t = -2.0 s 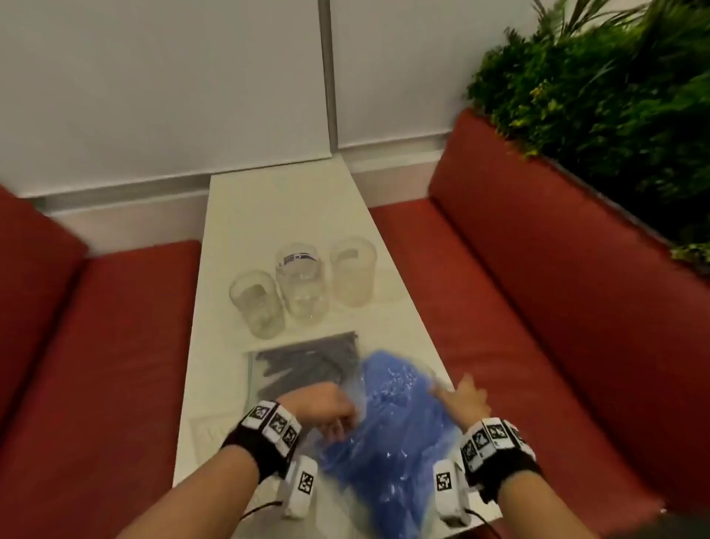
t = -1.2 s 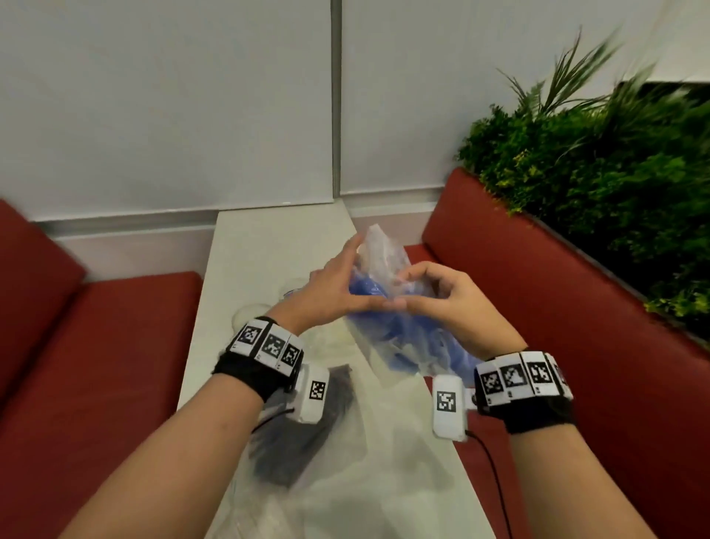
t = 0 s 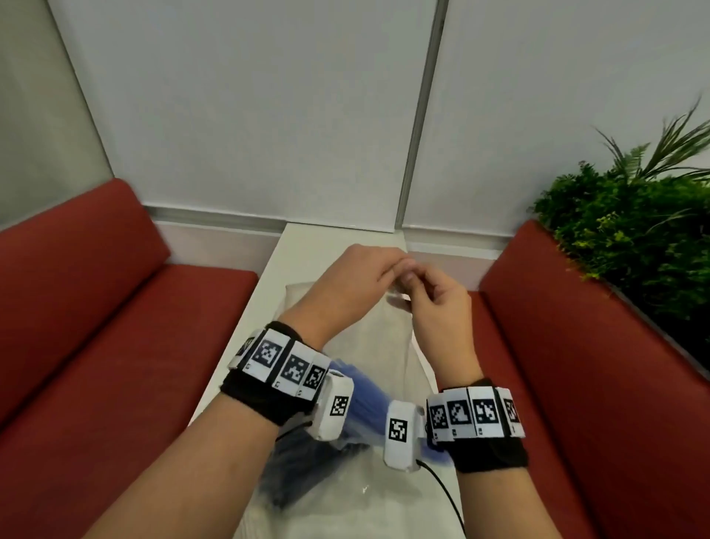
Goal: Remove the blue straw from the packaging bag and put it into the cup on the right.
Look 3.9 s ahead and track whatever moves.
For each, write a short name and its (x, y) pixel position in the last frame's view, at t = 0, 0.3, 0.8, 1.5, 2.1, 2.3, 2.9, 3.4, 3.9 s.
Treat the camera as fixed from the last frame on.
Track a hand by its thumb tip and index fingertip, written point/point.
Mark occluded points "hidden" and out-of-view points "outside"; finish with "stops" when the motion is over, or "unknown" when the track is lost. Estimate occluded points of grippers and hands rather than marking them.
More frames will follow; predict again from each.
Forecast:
clear plastic bag of blue straws: (364, 383) (372, 395) (376, 398) (390, 365) (366, 397) (358, 398) (364, 406) (367, 408) (361, 416)
left hand: (410, 262)/(411, 271) (412, 279)/(399, 294) (423, 281)/(411, 300) (301, 251)/(308, 263) (379, 278)/(381, 284) (393, 300)/(377, 287) (394, 350)/(388, 350) (334, 333)/(347, 334) (370, 368)/(362, 375)
right hand: (408, 276)/(393, 274) (422, 280)/(411, 289) (431, 278)/(422, 291) (510, 288)/(509, 304) (358, 334)/(367, 339) (368, 326)/(363, 336) (387, 315)/(382, 330) (379, 369)/(372, 351) (398, 351)/(385, 361)

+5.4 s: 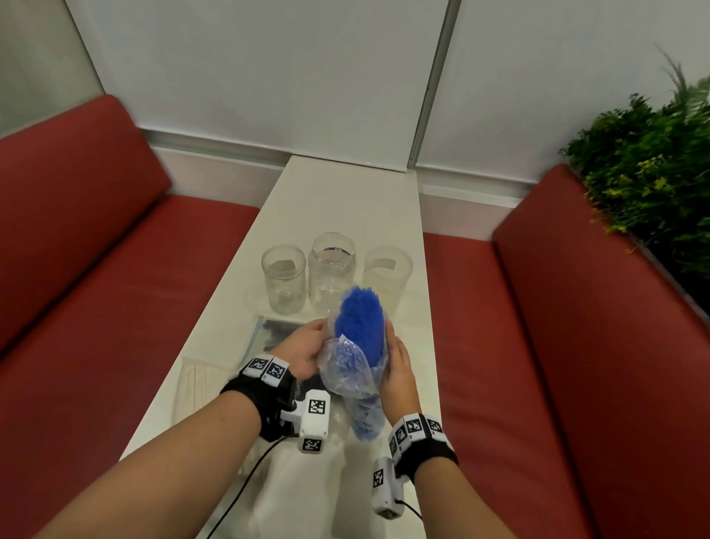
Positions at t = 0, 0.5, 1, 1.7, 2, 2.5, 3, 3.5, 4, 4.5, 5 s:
clear plastic bag of blue straws: (357, 361) (360, 371) (359, 378) (353, 367) (355, 368) (355, 375) (359, 370) (356, 369) (353, 386) (334, 377) (326, 376)
left hand: (342, 332)/(349, 327) (363, 320)/(368, 333) (353, 322)/(355, 380) (359, 353)/(357, 326) (338, 355)/(352, 314) (333, 339)/(340, 326) (329, 318)/(330, 329) (321, 338)/(325, 330) (324, 367)/(337, 367) (298, 344)/(309, 343) (283, 312)/(290, 307)
right hand: (380, 354)/(385, 318) (388, 366)/(381, 338) (387, 359)/(394, 363) (365, 385)/(393, 339) (363, 386)/(393, 338) (376, 398)/(403, 356) (363, 400)/(393, 357) (362, 395)/(393, 352) (360, 419)/(388, 374) (325, 375)/(350, 339) (315, 371)/(326, 345)

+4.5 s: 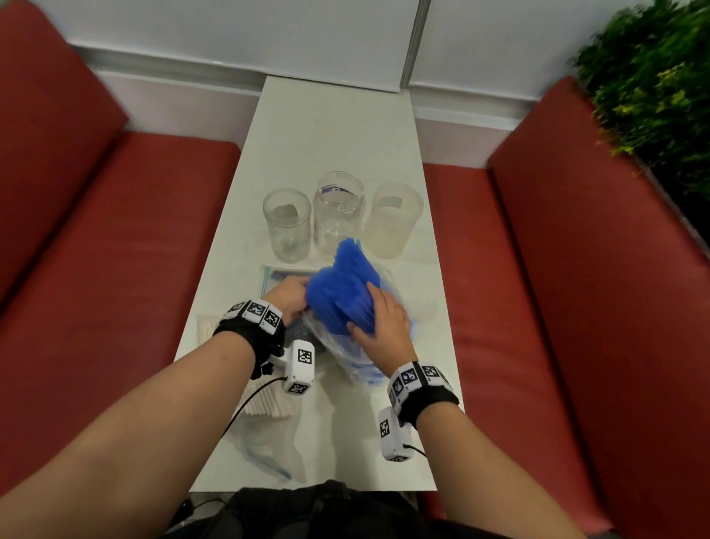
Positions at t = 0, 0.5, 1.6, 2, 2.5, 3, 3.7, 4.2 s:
clear plastic bag of blue straws: (355, 322) (347, 321) (368, 335) stops
bunch of blue straws: hidden hidden (375, 207) (383, 205) (384, 210) (416, 164) (397, 213) (397, 213)
left hand: (317, 294)/(328, 292) (299, 263)/(303, 257) (334, 234)/(349, 251) (359, 243)/(377, 262) (350, 238)/(349, 259) (369, 274)/(364, 272) (342, 284)/(343, 286) (331, 273)/(333, 273)
right hand: (351, 323)/(370, 285) (338, 319)/(345, 293) (381, 167)/(378, 155) (382, 162)/(388, 151) (362, 199)/(370, 207) (414, 158)/(413, 166) (403, 205)/(419, 179) (362, 302)/(353, 276)

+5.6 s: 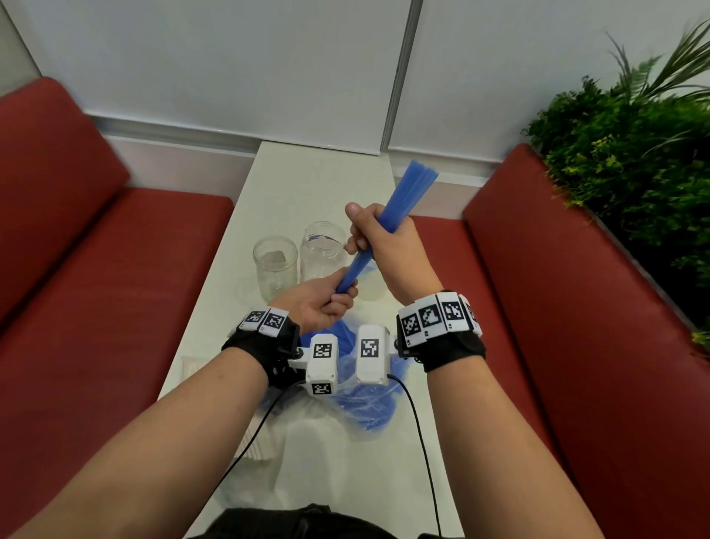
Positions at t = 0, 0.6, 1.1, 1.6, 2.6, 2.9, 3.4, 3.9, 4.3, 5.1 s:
bunch of blue straws: (385, 227) (407, 192) (381, 239) hidden hidden hidden hidden hidden hidden hidden
bunch of blue straws: hidden hidden hidden hidden (370, 223) (389, 199) (398, 198) (373, 219) (405, 180) hidden
left hand: (351, 269)/(353, 285) (326, 266)/(333, 277) (347, 333)/(324, 320) (329, 313)/(322, 317) (318, 207)/(332, 226) (338, 250)/(370, 271) (359, 238)/(363, 263) (331, 254)/(334, 261) (334, 264)/(338, 273) (332, 320)/(332, 325)
right hand: (349, 210)/(362, 233) (400, 190)/(399, 190) (376, 235)/(381, 233) (390, 231)/(392, 221) (343, 192)/(349, 213) (362, 163)/(369, 189) (362, 180)/(372, 209) (361, 197)/(368, 207) (401, 170)/(401, 175) (361, 241)/(385, 220)

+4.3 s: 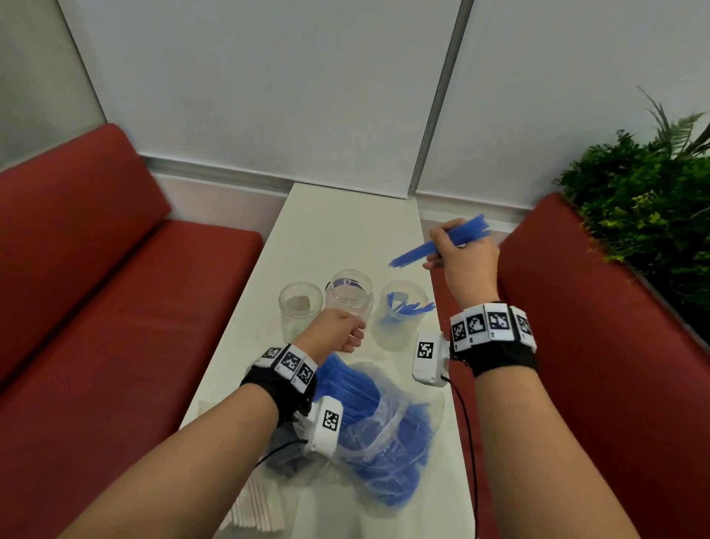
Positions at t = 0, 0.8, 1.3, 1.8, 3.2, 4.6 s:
bunch of blue straws: hidden hidden hidden (367, 352) (407, 272) hidden
left hand: (360, 320)/(364, 329) (355, 377)/(354, 381) (352, 372)/(355, 371) (349, 330)/(352, 331) (371, 309)/(374, 325) (361, 402)/(362, 382)
right hand: (436, 232)/(435, 238) (389, 294)/(413, 273) (413, 287)/(427, 259) (344, 354)/(344, 367) (372, 257)/(388, 283) (389, 293)/(393, 278)

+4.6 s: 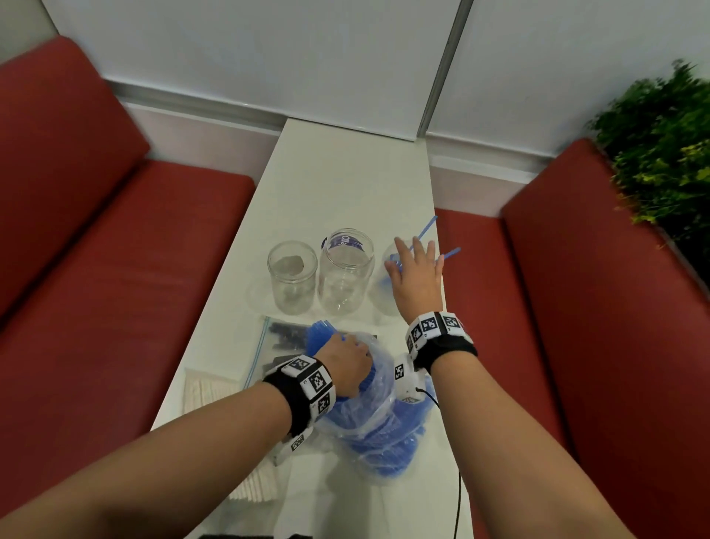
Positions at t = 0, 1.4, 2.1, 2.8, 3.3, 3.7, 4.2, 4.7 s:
bunch of blue straws: hidden (459, 230) (444, 266) (405, 274) (419, 246) (426, 248) hidden hidden
left hand: (357, 378)/(359, 355) (359, 266)/(374, 279) (398, 319)/(391, 330) (375, 312)/(379, 313) (357, 292)/(364, 303) (366, 347)/(361, 350) (353, 355)/(352, 353) (338, 354)/(343, 354)
right hand: (393, 260)/(398, 242) (407, 191)/(416, 234) (393, 259)/(435, 296) (422, 182)/(432, 231) (424, 226)/(419, 232) (431, 236)/(428, 239) (414, 237)/(420, 222) (411, 274)/(396, 253)

